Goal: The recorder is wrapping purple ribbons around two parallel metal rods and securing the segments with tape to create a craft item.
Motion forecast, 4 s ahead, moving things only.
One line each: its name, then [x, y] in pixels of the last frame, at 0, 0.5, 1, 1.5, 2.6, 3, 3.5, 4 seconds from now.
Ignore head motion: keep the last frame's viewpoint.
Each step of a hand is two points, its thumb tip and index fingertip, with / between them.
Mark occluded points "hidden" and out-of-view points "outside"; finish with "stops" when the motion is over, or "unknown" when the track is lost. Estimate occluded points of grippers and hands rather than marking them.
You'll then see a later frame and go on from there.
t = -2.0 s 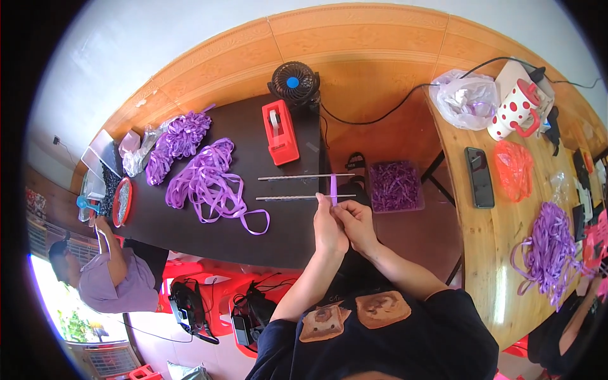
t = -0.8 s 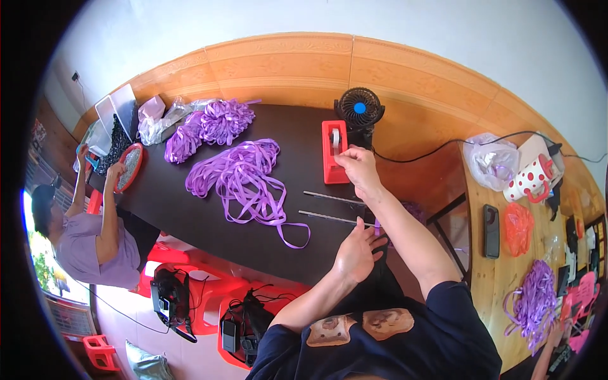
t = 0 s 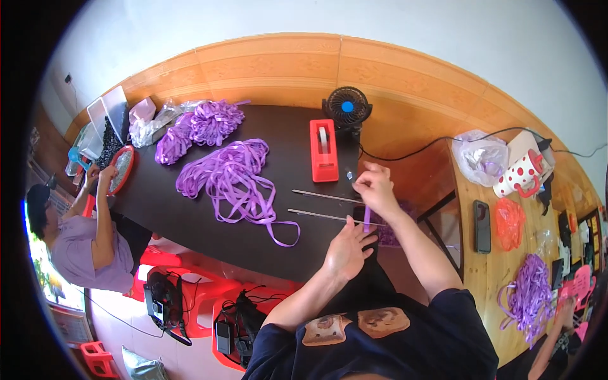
piece of clear tape: [351, 177] [368, 212] [367, 215] [363, 214] hidden hidden hidden hidden
right hand: [357, 187]/[360, 187] [372, 218]/[373, 220] [369, 217]/[374, 219] [363, 218]/[375, 219] [383, 211]/[377, 217] [364, 221]/[359, 222] [358, 217]/[353, 216] [378, 213]/[367, 206]

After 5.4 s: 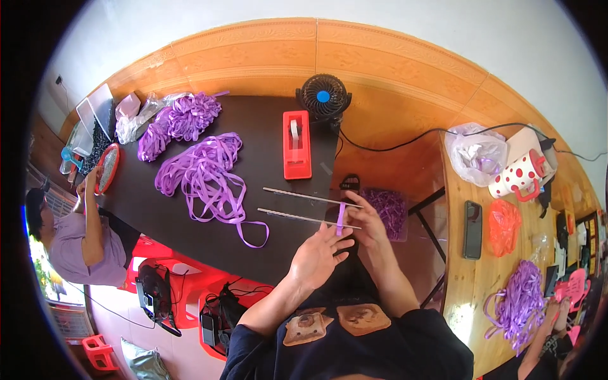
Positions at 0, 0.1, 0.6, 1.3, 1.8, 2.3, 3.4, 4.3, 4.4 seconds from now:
purple ribbon: hidden hidden hidden [241, 223] [311, 270] [383, 295] [360, 264] [356, 260] [353, 257]
left hand: [322, 224]/[346, 227] [321, 223]/[346, 226] [331, 235]/[349, 233] [275, 255]/[277, 251] [276, 250]/[281, 237] [241, 210]/[242, 204] [363, 273]/[369, 275] [348, 299]/[359, 296] [345, 291]/[356, 287]
right hand: [347, 213]/[344, 196] [355, 217]/[350, 195] [345, 203]/[336, 191] [396, 215]/[398, 209] [383, 307]/[376, 309] [405, 280]/[398, 280] [379, 251]/[379, 231] [370, 241]/[367, 238] [367, 245]/[364, 242]

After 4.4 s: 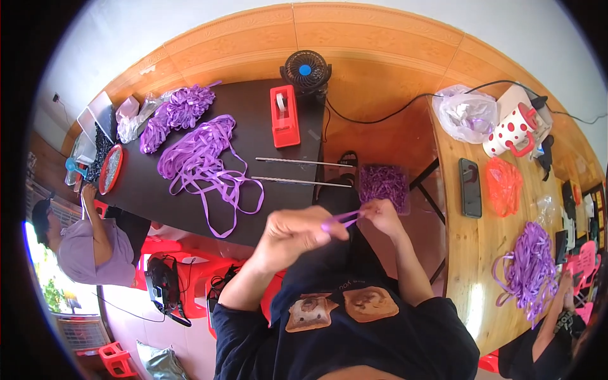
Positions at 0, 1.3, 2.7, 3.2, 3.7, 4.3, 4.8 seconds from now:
purple ribbon: [345, 218] [357, 205] [338, 196] [327, 214] [326, 224] stops
left hand: [329, 238]/[339, 233] [353, 216]/[358, 213] [344, 224]/[345, 222] [322, 256]/[325, 256] [324, 258]/[324, 257] [323, 275]/[320, 267] [329, 236]/[330, 231]
right hand: [364, 213]/[361, 211] [367, 185]/[362, 178] [332, 193]/[331, 189] [326, 254]/[322, 257] [322, 281]/[318, 285] [318, 284]/[320, 288] [321, 288]/[321, 286]

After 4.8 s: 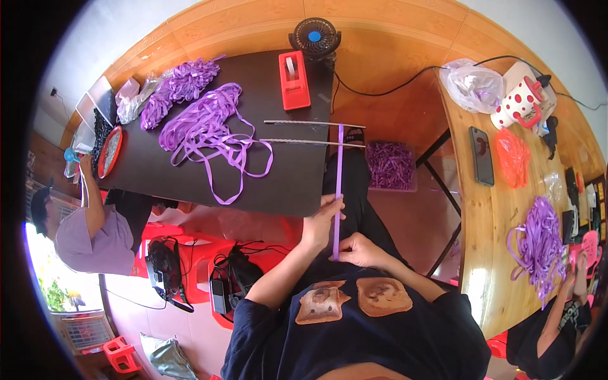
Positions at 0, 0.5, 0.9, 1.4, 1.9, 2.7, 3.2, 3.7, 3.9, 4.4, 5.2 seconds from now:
purple ribbon: [338, 190] [340, 183] [342, 172] [345, 167] [346, 129] [345, 151] [344, 154] [342, 154] [343, 160] stops
left hand: [341, 203]/[341, 199] [338, 204]/[341, 202] [338, 209]/[341, 208] [335, 211]/[343, 203] [351, 169]/[351, 161] [345, 144]/[351, 143] [347, 172]/[353, 170] [346, 170]/[352, 169] [347, 180]/[353, 179] [341, 203]/[344, 201] [348, 215]/[347, 215]
right hand: [332, 261]/[332, 259] [365, 193]/[366, 183] [347, 191]/[342, 183] [351, 181]/[345, 168] [342, 102]/[342, 103] [349, 150]/[348, 153] [362, 201]/[361, 186] [361, 206]/[353, 192] [357, 221]/[348, 208] [349, 232]/[339, 211] [344, 191]/[341, 183]

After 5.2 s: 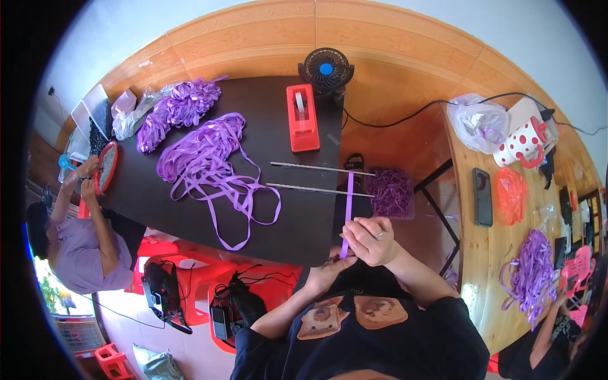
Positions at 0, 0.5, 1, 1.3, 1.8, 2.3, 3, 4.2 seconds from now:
purple ribbon: [349, 207] [354, 170] [350, 192] [348, 187] [346, 184] [346, 183] [348, 183] hidden
left hand: [351, 257]/[350, 255] [358, 212]/[356, 203] [350, 188]/[346, 174] [351, 193]/[353, 185] [346, 196]/[350, 192] [340, 195]/[351, 196] [322, 189]/[352, 192] [329, 190]/[361, 192]
right hand: [351, 238]/[348, 232] [354, 156]/[358, 162] [350, 178]/[345, 180] [358, 200]/[354, 197] [353, 208]/[349, 205] [349, 204]/[345, 209] [378, 165]/[373, 164] [316, 146]/[320, 149]

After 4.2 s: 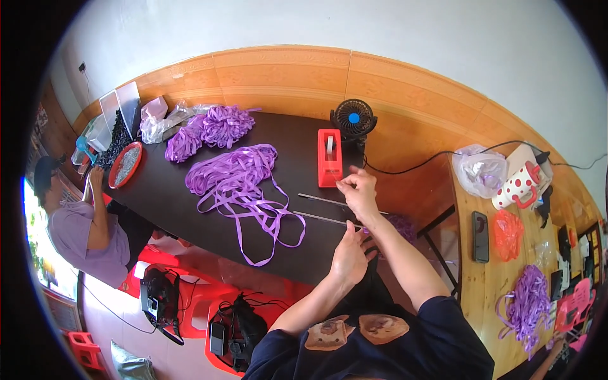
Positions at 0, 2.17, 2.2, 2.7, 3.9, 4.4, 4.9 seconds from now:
piece of clear tape: hidden [337, 183] [337, 184] [372, 207] [363, 220] hidden hidden
right hand: [337, 185]/[341, 187] [334, 185]/[341, 193] [334, 185]/[342, 192] [375, 207]/[379, 211] [364, 222]/[378, 225] [366, 219]/[376, 221] [386, 211]/[386, 223]

